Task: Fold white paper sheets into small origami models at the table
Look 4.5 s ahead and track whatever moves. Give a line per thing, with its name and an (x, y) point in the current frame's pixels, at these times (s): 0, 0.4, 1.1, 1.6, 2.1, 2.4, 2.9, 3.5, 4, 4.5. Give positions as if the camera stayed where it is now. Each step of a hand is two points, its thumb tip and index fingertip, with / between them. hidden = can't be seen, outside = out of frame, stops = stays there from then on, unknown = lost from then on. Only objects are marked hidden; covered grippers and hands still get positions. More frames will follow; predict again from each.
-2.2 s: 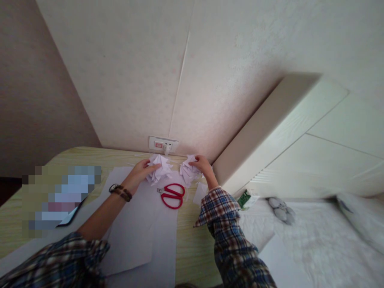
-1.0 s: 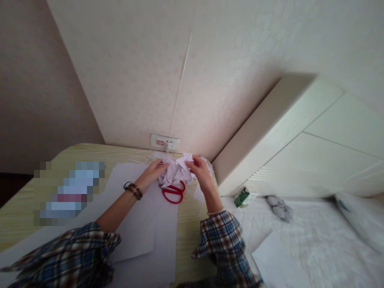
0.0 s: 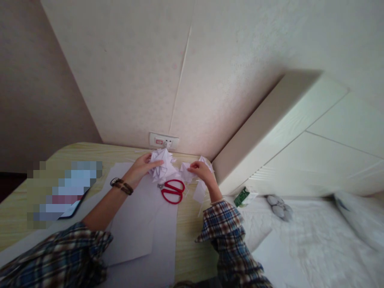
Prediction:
bunch of white origami models: (163, 165) (166, 165) (188, 158) (178, 155) (168, 153) (162, 155) (177, 158) (198, 162) (198, 161) (197, 165)
small white origami cluster: (205, 163) (202, 164) (197, 157) (201, 149) hidden hidden hidden hidden hidden hidden
white paper scrap: (200, 193) (200, 193) (200, 193) (200, 193) (200, 193) (200, 193) (197, 210) (197, 226) stops
small white paper scrap: (186, 171) (187, 174) (187, 174) (187, 174) (187, 174) (186, 178) (186, 201) stops
left hand: (166, 163)/(163, 156) (169, 161)/(167, 155) (191, 155)/(189, 153) (181, 152)/(179, 147) (168, 151)/(171, 146) (162, 153)/(165, 147) (180, 155)/(180, 151) (199, 154)/(199, 153) (194, 155)/(193, 151) (193, 162)/(194, 158)
right hand: (189, 162)/(190, 160) (203, 156)/(203, 155) (195, 152)/(194, 151) (202, 147)/(201, 147) (190, 158)/(186, 156) (188, 181)/(184, 170) (199, 196)/(194, 184) (199, 165)/(203, 155) (200, 161)/(201, 160) (201, 164)/(201, 162)

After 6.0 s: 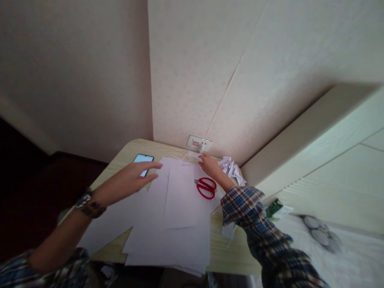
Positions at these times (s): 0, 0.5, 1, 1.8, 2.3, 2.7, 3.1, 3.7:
left hand: (159, 174)/(163, 167) (181, 180)/(185, 169) (175, 184)/(181, 176) (170, 185)/(178, 177) (178, 176)/(179, 177) (187, 164)/(186, 160) (192, 160)/(191, 157) (190, 157)/(188, 152)
right hand: (196, 164)/(197, 159) (188, 158)/(190, 154) (179, 155)/(185, 150) (180, 154)/(182, 150) (219, 173)/(218, 175) (223, 195)/(222, 190) (203, 163)/(204, 158) (201, 158)/(202, 156)

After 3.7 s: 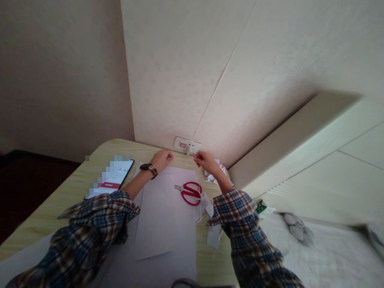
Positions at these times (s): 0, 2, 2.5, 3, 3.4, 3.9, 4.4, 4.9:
red-handled scissors: (190, 192) (190, 192) (190, 192) (190, 192) (190, 192) (181, 210) (174, 213) (172, 213)
creased white paper sheet: (155, 222) (150, 239) (149, 255) stops
left hand: (176, 160)/(175, 155) (162, 177)/(171, 178) (176, 165)/(175, 159) (182, 171)/(181, 164) (180, 192)/(183, 194) (175, 214)/(182, 214) (169, 218)/(168, 224) (175, 212)/(181, 206)

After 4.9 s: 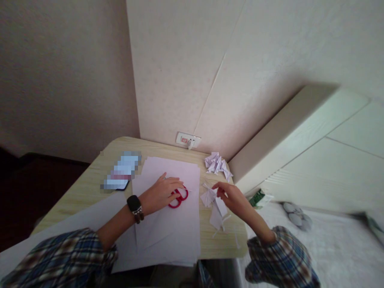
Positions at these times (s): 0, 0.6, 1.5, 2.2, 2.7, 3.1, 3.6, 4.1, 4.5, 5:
red-handled scissors: (177, 196) (177, 196) (177, 196) (178, 192) (185, 186) (194, 198) (198, 199) (187, 205) (188, 212) (188, 212)
creased white paper sheet: (153, 224) (153, 224) (153, 224) (153, 224) (153, 224) (153, 224) (151, 226) (148, 184) (186, 185) (187, 201)
white paper scrap: (217, 218) (216, 210) (219, 201) stops
left hand: (180, 195)/(185, 191) (211, 239)/(220, 228) (213, 254)/(221, 244) (175, 204)/(175, 206) (179, 201)/(183, 204) (175, 228)/(189, 212) (154, 223)/(167, 214) (143, 198)/(160, 186) (173, 214)/(189, 199) (176, 183)/(176, 177)
right hand: (221, 193)/(212, 190) (222, 185)/(217, 174) (236, 178)/(231, 176) (194, 188)/(191, 190) (194, 190)/(194, 189) (197, 198)/(196, 197) (206, 194)/(203, 193) (191, 193)/(190, 197) (194, 175)/(192, 172) (196, 185)/(188, 169)

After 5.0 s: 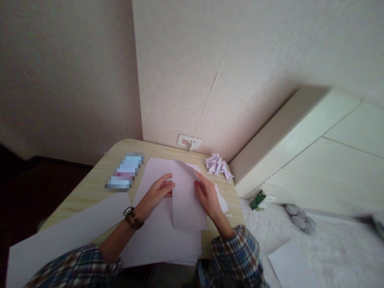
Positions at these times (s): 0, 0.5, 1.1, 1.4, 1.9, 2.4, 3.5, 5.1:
creased white paper sheet: (188, 196) (186, 203) (162, 180) (154, 162) (156, 160) (163, 171) stops
left hand: (178, 182)/(177, 176) (179, 179)/(182, 178) (171, 175)/(173, 168) (167, 176)/(170, 173) (167, 182)/(172, 183) (172, 184)/(172, 188) (164, 168)/(163, 167) (168, 171)/(169, 172)
right hand: (196, 183)/(188, 168) (187, 195)/(179, 176) (179, 174)/(179, 172) (175, 169)/(177, 173) (176, 172)/(179, 178) (182, 167)/(181, 171) (176, 173)/(176, 179) (189, 180)/(176, 169)

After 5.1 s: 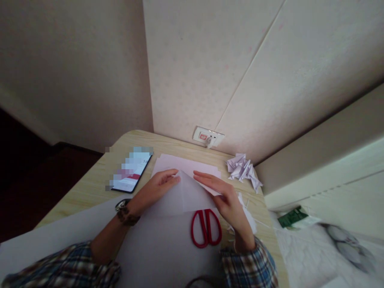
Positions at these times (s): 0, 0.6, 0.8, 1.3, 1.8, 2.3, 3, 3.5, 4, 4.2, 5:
creased white paper sheet: (180, 194) (178, 198) (178, 198) (179, 192) (177, 183) (187, 178) (184, 177) (183, 181) (183, 181) (185, 181) (177, 187)
left hand: (182, 176)/(182, 175) (181, 172)/(180, 184) (182, 173)/(179, 184) (183, 176)/(178, 180) (173, 165)/(170, 167) (180, 177)/(173, 171) (184, 187)/(184, 188) (185, 191)/(185, 189) (187, 192)/(186, 190) (188, 190)/(188, 185) (187, 187)/(182, 181)
right hand: (210, 193)/(193, 177) (200, 209)/(180, 184) (190, 219)/(182, 182) (194, 193)/(194, 191) (183, 194)/(188, 185) (198, 179)/(200, 184) (199, 179)/(199, 185) (197, 180)/(197, 189) (196, 180)/(196, 190) (197, 179)/(197, 190) (189, 186)/(189, 194)

